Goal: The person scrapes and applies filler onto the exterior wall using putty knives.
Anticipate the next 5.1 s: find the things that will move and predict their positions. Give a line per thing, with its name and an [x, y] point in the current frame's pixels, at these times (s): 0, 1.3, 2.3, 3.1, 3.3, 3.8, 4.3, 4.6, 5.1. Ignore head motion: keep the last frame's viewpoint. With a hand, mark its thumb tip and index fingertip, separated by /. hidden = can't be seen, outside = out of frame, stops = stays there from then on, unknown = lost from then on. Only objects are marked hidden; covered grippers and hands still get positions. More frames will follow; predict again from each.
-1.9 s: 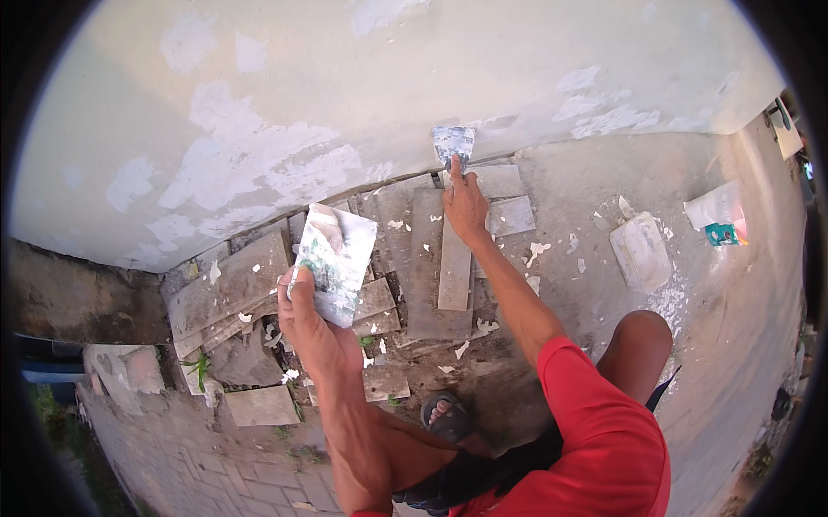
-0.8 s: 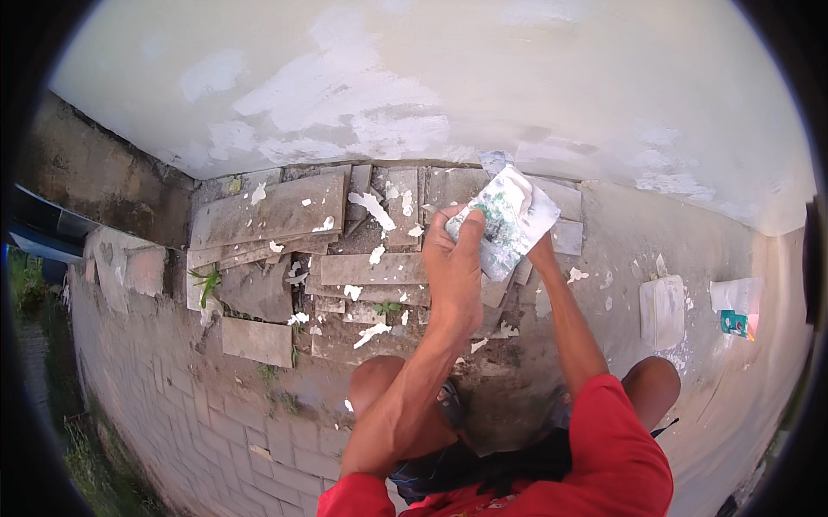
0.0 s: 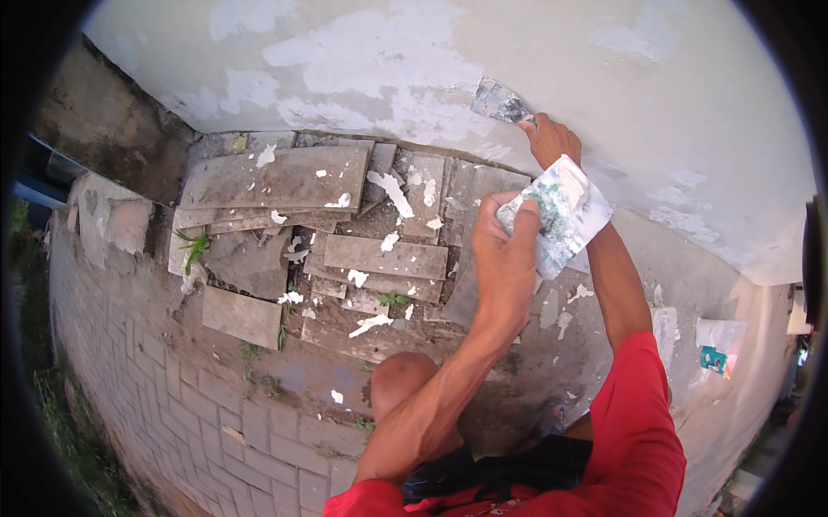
putty knife with dark handle: [503, 103] [578, 173] [400, 131] [393, 117] [439, 117] [400, 101] [423, 122] [392, 113] [497, 109]
wide metal scraper blade with filler: [559, 216] [500, 186] [463, 170] [461, 165] [468, 163] [472, 163] [458, 160] [454, 166] [477, 168]
left hand: [534, 202]/[529, 198] [479, 176]/[483, 175] [443, 169]/[446, 165] [440, 167]/[445, 164] [443, 165]/[447, 164] [450, 164]/[450, 163] [434, 162]/[437, 162] [428, 168]/[429, 166] [455, 166]/[455, 167]
right hand: [520, 124]/[538, 129] [619, 178]/[646, 191] [412, 157]/[423, 154] [405, 134]/[418, 134] [445, 139]/[457, 141] [415, 121]/[428, 123] [433, 152]/[438, 148] [403, 134]/[413, 134] [522, 131]/[527, 135]

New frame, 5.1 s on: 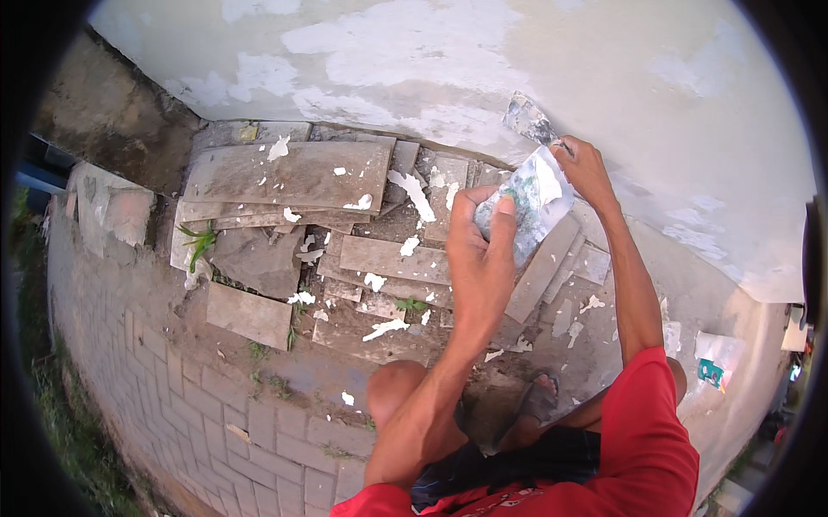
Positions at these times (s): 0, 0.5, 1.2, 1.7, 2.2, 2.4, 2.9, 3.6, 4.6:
putty knife with dark handle: [530, 121] [490, 131] [542, 120] [540, 128] [537, 179] [543, 139] [482, 149] [504, 123] [509, 74]
wide metal scraper blade with filler: [529, 203] [541, 210] [567, 224] [573, 262] [579, 267] [586, 261] [581, 248] [581, 248] [547, 240]
left hand: [508, 199]/[505, 197] [523, 203]/[522, 200] [549, 217]/[547, 214] [561, 253]/[557, 245] [562, 257]/[560, 247] [566, 252]/[563, 241] [560, 242]/[557, 230] [562, 241]/[556, 234] [516, 239]/[509, 227]
right hand: [556, 148]/[558, 151] [517, 160]/[524, 163] [572, 140]/[580, 143] [547, 161]/[537, 162] [530, 209]/[527, 215] [541, 173]/[535, 184] [499, 183]/[508, 179] [525, 164]/[533, 163] [533, 103]/[546, 105]

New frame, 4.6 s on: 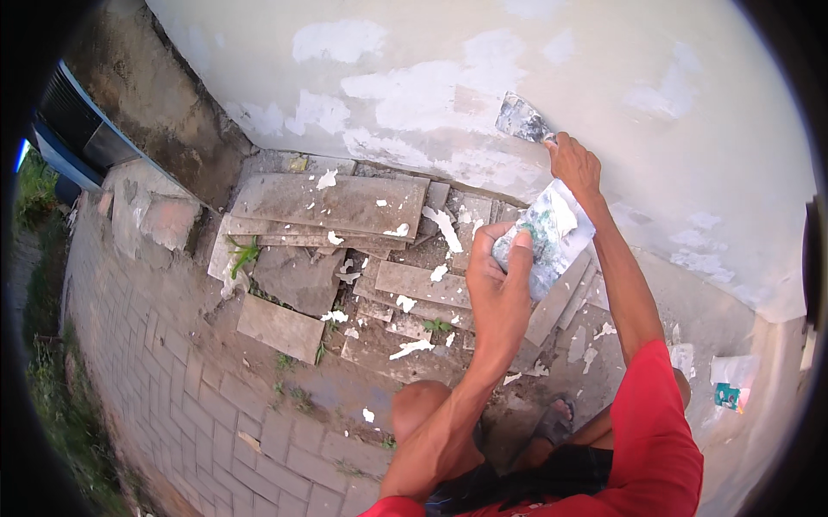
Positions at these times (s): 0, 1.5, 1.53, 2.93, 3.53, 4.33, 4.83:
putty knife with dark handle: [524, 121] [478, 128] [487, 135] [711, 334] hidden hidden hidden
wide metal scraper blade with filler: [549, 237] [532, 231] [540, 228] [634, 349] hidden hidden hidden
left hand: [525, 235]/[520, 229] [514, 226]/[513, 223] [518, 225]/[517, 222] [614, 339]/[597, 340] unknown
right hand: [544, 145]/[555, 147] [482, 159]/[488, 175] [486, 162]/[492, 178] [723, 380]/[702, 368] unknown

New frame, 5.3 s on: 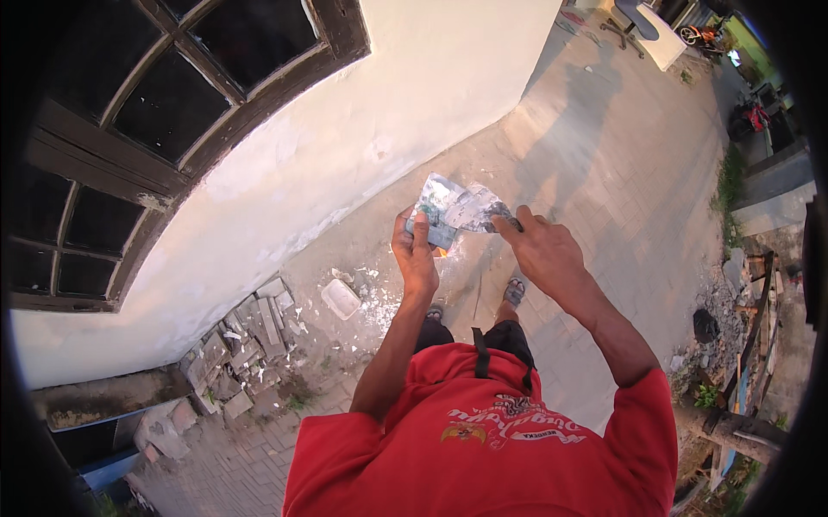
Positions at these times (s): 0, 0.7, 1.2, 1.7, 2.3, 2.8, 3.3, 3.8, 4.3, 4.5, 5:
putty knife with dark handle: [483, 212] [548, 105] outside outside outside outside outside outside outside [447, 6] [464, 14]
wide metal scraper blade with filler: [436, 211] [484, 190] [439, 231] [436, 238] [439, 227] [439, 225] [442, 222] stops
left hand: [421, 215]/[425, 208] [474, 196]/[470, 195] [432, 236]/[423, 237] [428, 240]/[418, 244] [431, 231]/[424, 234] [431, 227]/[425, 231] [434, 226]/[427, 229] stops
right hand: [523, 246]/[506, 220] [571, 128]/[559, 110] outside [447, 8]/outside outside [441, 9]/outside outside [459, 20]/outside [441, 21]/outside [454, 33]/[449, 9] [465, 36]/[467, 17]

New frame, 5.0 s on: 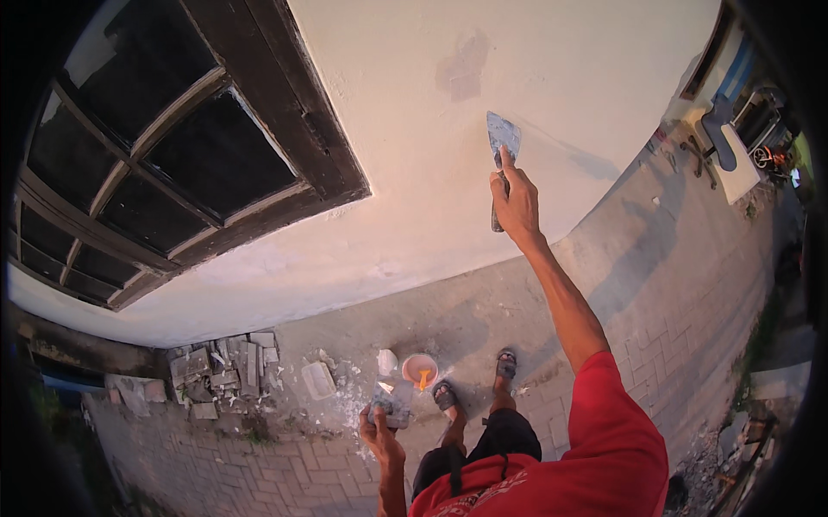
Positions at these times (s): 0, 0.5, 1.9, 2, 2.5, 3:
putty knife with dark handle: [503, 141] [460, 156] [459, 110] [444, 146] [530, 101] [536, 96]
wide metal scraper blade with filler: [391, 406] [392, 401] [393, 405] [394, 404] [405, 399] [415, 381]
left hand: [376, 408]/[376, 404] [377, 408]/[376, 403] [381, 410]/[376, 403] [381, 409]/[375, 401] [394, 403]/[389, 397] [403, 389]/[398, 383]
right hand: [494, 178]/[506, 146] [461, 194]/[463, 160] [443, 152]/[458, 117] [441, 183]/[449, 149] [524, 143]/[532, 110] [517, 130]/[533, 103]

